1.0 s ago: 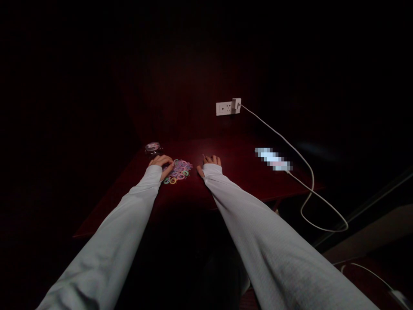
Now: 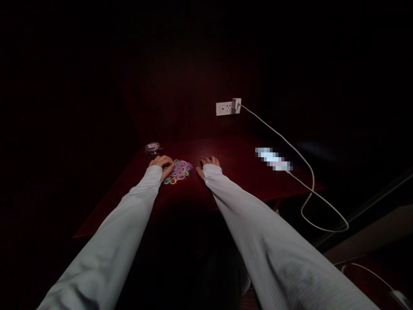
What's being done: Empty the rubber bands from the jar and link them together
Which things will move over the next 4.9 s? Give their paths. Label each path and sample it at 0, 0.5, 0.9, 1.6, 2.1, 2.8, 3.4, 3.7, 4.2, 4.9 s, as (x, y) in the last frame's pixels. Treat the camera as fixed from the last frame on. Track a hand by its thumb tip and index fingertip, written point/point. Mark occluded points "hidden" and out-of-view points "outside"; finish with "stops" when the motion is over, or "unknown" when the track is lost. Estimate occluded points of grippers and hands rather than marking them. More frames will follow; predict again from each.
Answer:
left hand: (173, 164)/(173, 166) (174, 164)/(174, 166) (181, 172)/(186, 169) (178, 168)/(182, 169) stops
right hand: (197, 166)/(200, 160) (197, 167)/(197, 161) (194, 169)/(191, 164) (190, 173)/(186, 165) (191, 169)/(187, 164) (198, 166)/(203, 157) (202, 163)/(208, 160) (201, 164)/(205, 159) (201, 165)/(205, 159) (195, 168)/(192, 165)

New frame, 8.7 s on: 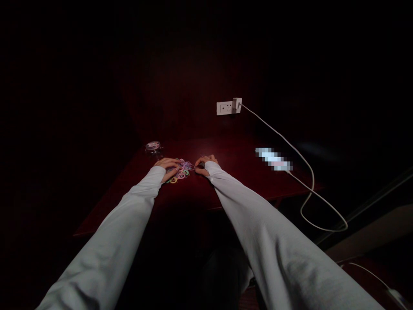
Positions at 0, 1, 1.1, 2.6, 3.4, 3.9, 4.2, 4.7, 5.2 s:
left hand: (179, 167)/(180, 169) (179, 167)/(180, 169) (178, 167)/(179, 169) (178, 167)/(179, 169) (178, 167)/(180, 169) (178, 167)/(180, 169) (178, 167)/(180, 169) (175, 165)/(177, 166) (171, 162)/(173, 164)

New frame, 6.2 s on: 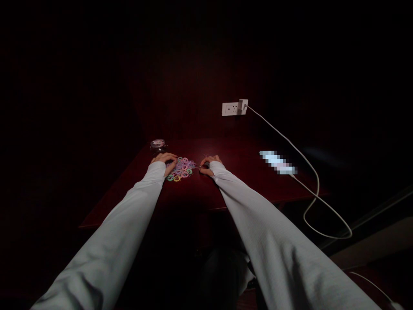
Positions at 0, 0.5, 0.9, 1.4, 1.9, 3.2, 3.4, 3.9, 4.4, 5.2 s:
thin pink rubber band: (197, 168) (197, 168) (197, 168) (210, 160) (215, 161) hidden hidden hidden hidden hidden
left hand: (175, 161)/(176, 162) (175, 161)/(177, 162) (175, 161)/(177, 162) (176, 161)/(177, 163) (176, 162)/(177, 163) (176, 162)/(177, 163) (176, 162)/(177, 163) (176, 162)/(177, 163) (177, 162)/(178, 161) (179, 168)/(180, 161)
right hand: (201, 170)/(200, 167) (202, 169)/(201, 167) (202, 170)/(201, 168) (210, 159)/(211, 160) (217, 155)/(214, 159) (214, 152)/(210, 159) (213, 153)/(209, 159) (212, 154)/(209, 159) (206, 158)/(205, 158) (199, 166)/(194, 162)

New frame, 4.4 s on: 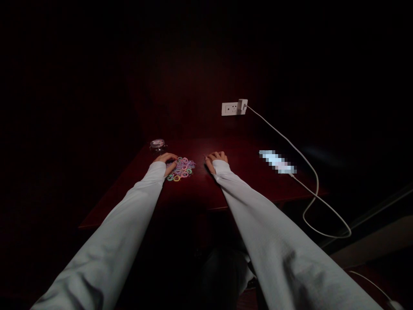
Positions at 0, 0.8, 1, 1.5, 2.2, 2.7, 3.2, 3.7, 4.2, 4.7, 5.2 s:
right hand: (205, 158)/(204, 158) (199, 166)/(194, 162) (199, 166)/(194, 162) (200, 166)/(195, 162) (200, 166)/(195, 163) (200, 166)/(196, 164) stops

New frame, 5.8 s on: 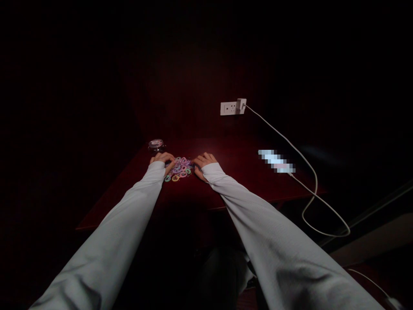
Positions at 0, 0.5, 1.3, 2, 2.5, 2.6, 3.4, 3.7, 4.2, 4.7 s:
right hand: (195, 167)/(190, 163) (191, 171)/(183, 158) (189, 172)/(182, 162) (188, 174)/(180, 163) (190, 171)/(184, 161) (190, 171)/(184, 162) (188, 173)/(183, 166) (189, 172)/(184, 164) (203, 164)/(206, 155) (203, 164)/(205, 157)

